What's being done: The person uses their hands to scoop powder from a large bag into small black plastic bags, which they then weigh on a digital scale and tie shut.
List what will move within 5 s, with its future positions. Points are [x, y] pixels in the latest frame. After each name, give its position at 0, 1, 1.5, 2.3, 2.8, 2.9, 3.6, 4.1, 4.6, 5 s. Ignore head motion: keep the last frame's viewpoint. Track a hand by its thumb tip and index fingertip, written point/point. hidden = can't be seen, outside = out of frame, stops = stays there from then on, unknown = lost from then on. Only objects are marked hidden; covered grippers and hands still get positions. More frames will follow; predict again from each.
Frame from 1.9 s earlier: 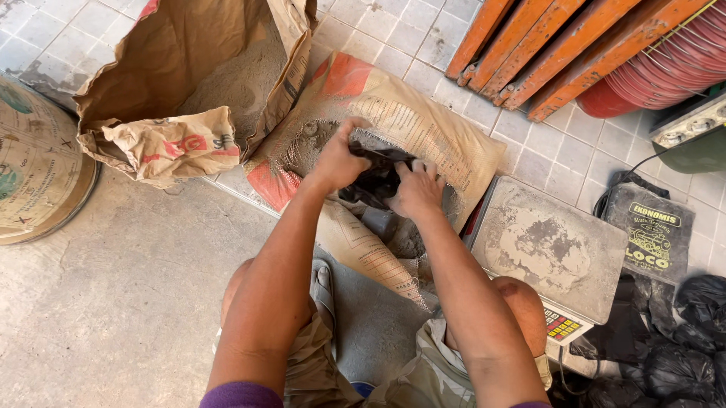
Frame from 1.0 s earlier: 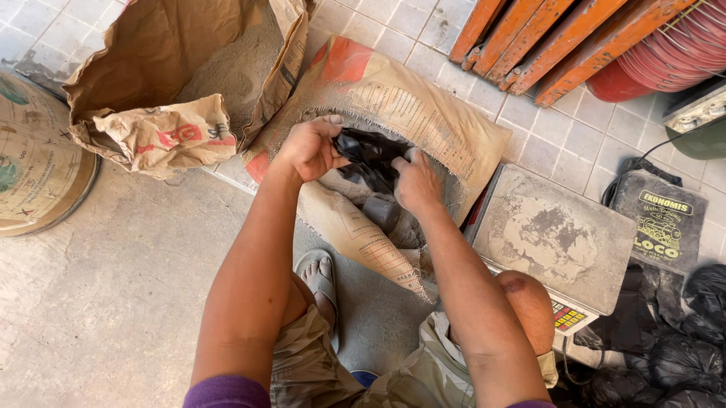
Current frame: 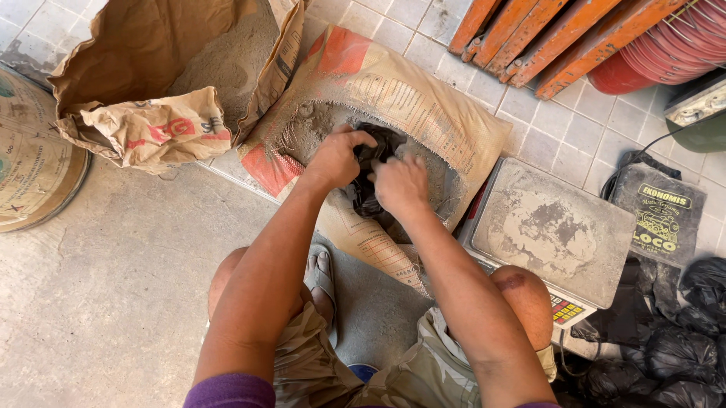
small black plastic bag: [370, 168] [351, 165] [344, 155] [368, 115] [370, 97] [371, 95] [366, 92] [354, 95] [367, 138] [367, 146]
gray plastic scoop cup: [379, 207] [379, 207] [379, 207] [360, 196] [389, 171] [392, 171] [349, 162] [352, 179] [356, 197] [387, 209]
left hand: [351, 157]/[372, 144] [318, 165]/[317, 148] [303, 150]/[308, 131] [336, 121]/[333, 97] [341, 112]/[331, 82] [342, 112]/[334, 82] [346, 107]/[338, 78] [337, 107]/[329, 80] [339, 152]/[348, 127] [343, 171]/[348, 148]
right hand: [369, 175]/[375, 178] [369, 198]/[361, 194] [378, 199]/[398, 181] [369, 192]/[373, 189] [389, 188]/[384, 167] [381, 190]/[391, 163] [342, 167]/[351, 157] [325, 168]/[325, 167] [350, 196]/[364, 183] [391, 207]/[392, 180]

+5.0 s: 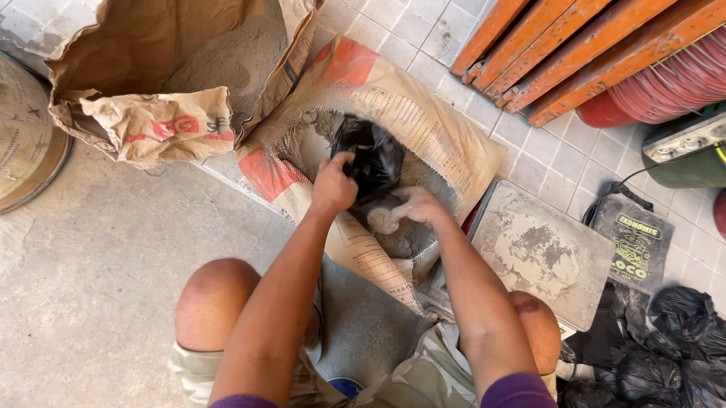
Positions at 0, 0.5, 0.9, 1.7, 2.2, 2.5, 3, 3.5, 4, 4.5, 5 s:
small black plastic bag: [370, 156] [366, 162] [362, 194] [340, 180] [359, 178] [359, 175] [360, 177] [353, 175] [336, 160] [353, 179] [357, 177]
gray plastic scoop cup: [383, 220] [410, 179] [363, 168] [363, 163] [411, 207] [402, 214] [390, 229] [388, 193] [348, 171] [401, 163] [401, 192]
left hand: [345, 180]/[350, 157] [342, 189]/[342, 153] [340, 190]/[339, 156] [326, 188]/[320, 159] [326, 187]/[324, 159] [329, 190]/[327, 160] [332, 189]/[329, 161] [332, 190]/[330, 163] [332, 191]/[331, 162] [325, 190]/[325, 161] [331, 189]/[331, 161]
right hand: [388, 218]/[390, 192] [420, 183]/[419, 171] [365, 168]/[374, 162] [363, 184]/[377, 154] [415, 211]/[418, 198] [409, 224]/[410, 214] [384, 237]/[395, 216] [396, 191]/[400, 183] [351, 191]/[349, 162] [396, 184]/[419, 155] [396, 212]/[410, 186]

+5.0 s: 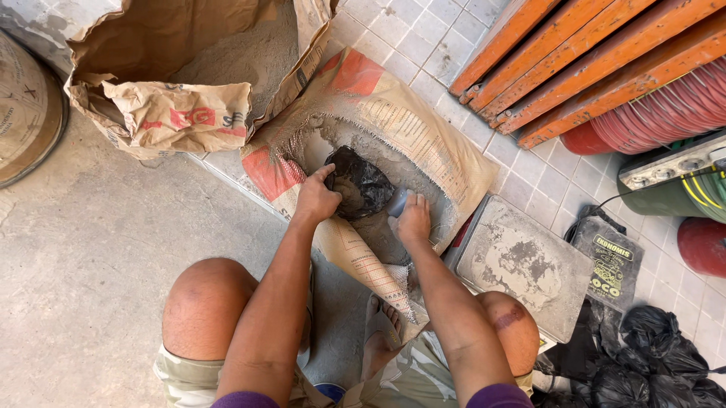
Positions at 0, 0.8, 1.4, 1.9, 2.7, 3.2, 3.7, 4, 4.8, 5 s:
small black plastic bag: [360, 184] [363, 183] [352, 181] [335, 166] [360, 183] [361, 181] [360, 180] [358, 180] [341, 164] [345, 183]
gray plastic scoop cup: [399, 202] [380, 232] [379, 185] [343, 177] [391, 212] [371, 229] [386, 215] [398, 197] [350, 177] [362, 175]
right hand: [393, 220]/[408, 196] [372, 238]/[382, 220] [388, 184]/[397, 175] [354, 191]/[353, 177] [390, 232]/[400, 209] [360, 238]/[370, 225] [398, 213]/[397, 206] [411, 202]/[411, 197] [353, 193]/[354, 175] [362, 194]/[377, 170]

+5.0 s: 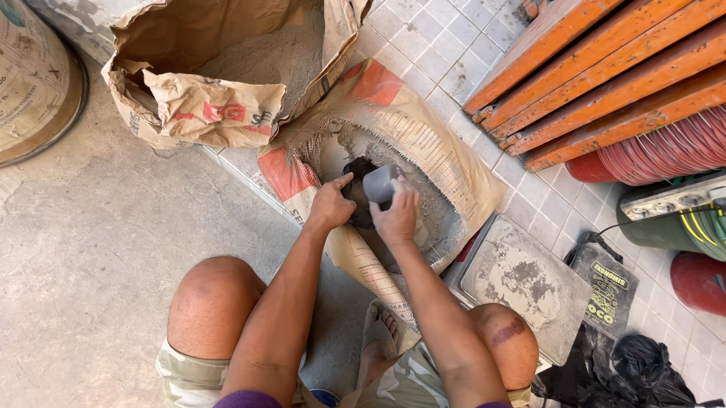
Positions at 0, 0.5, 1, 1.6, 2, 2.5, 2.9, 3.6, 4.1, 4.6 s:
small black plastic bag: [358, 190] [375, 193] [379, 205] [352, 192] [355, 198] [382, 199] [368, 195] [374, 204] [371, 207] [370, 198]
gray plastic scoop cup: [380, 185] [410, 214] [403, 229] stops
left hand: [348, 203]/[353, 175] [352, 202]/[357, 177] [360, 210]/[375, 188] [322, 183]/[329, 156] [345, 163]/[338, 144] [376, 179]/[374, 161] [350, 161]/[345, 143] [372, 168]/[361, 149] [359, 176]/[355, 173] [351, 155]/[344, 144]
right hand: [375, 203]/[393, 181] [405, 210]/[422, 194] [401, 207]/[400, 205] [372, 181]/[375, 175] [366, 188]/[367, 180] [395, 181]/[397, 173] [396, 181]/[396, 170] [392, 184]/[394, 179] [394, 191]/[398, 180] [416, 193]/[419, 172]

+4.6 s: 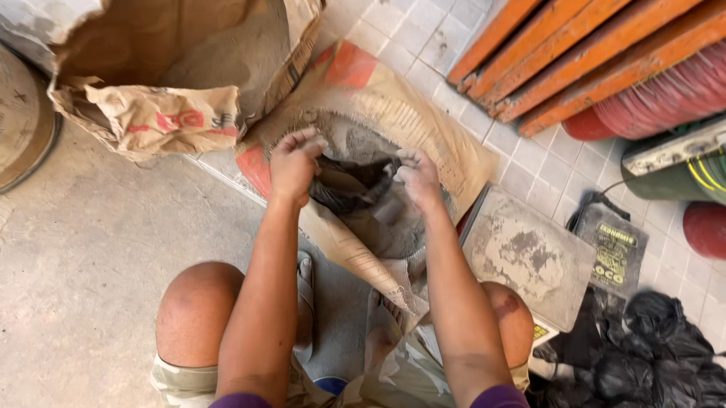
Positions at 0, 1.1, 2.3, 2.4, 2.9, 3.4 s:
small black plastic bag: [349, 186] [364, 185] [353, 191] [350, 193] [453, 205] [596, 273]
gray plastic scoop cup: [388, 211] [372, 218] stops
left hand: [322, 144]/[315, 133] [349, 153]/[341, 140] [331, 142]/[323, 131] [345, 146]/[333, 135] [466, 124]/[459, 110] [631, 230]/[625, 213]
right hand: [396, 175]/[398, 152] [378, 213]/[390, 203] [394, 176]/[390, 173] [381, 172]/[379, 168] [507, 178]/[513, 167] [654, 264]/[664, 256]

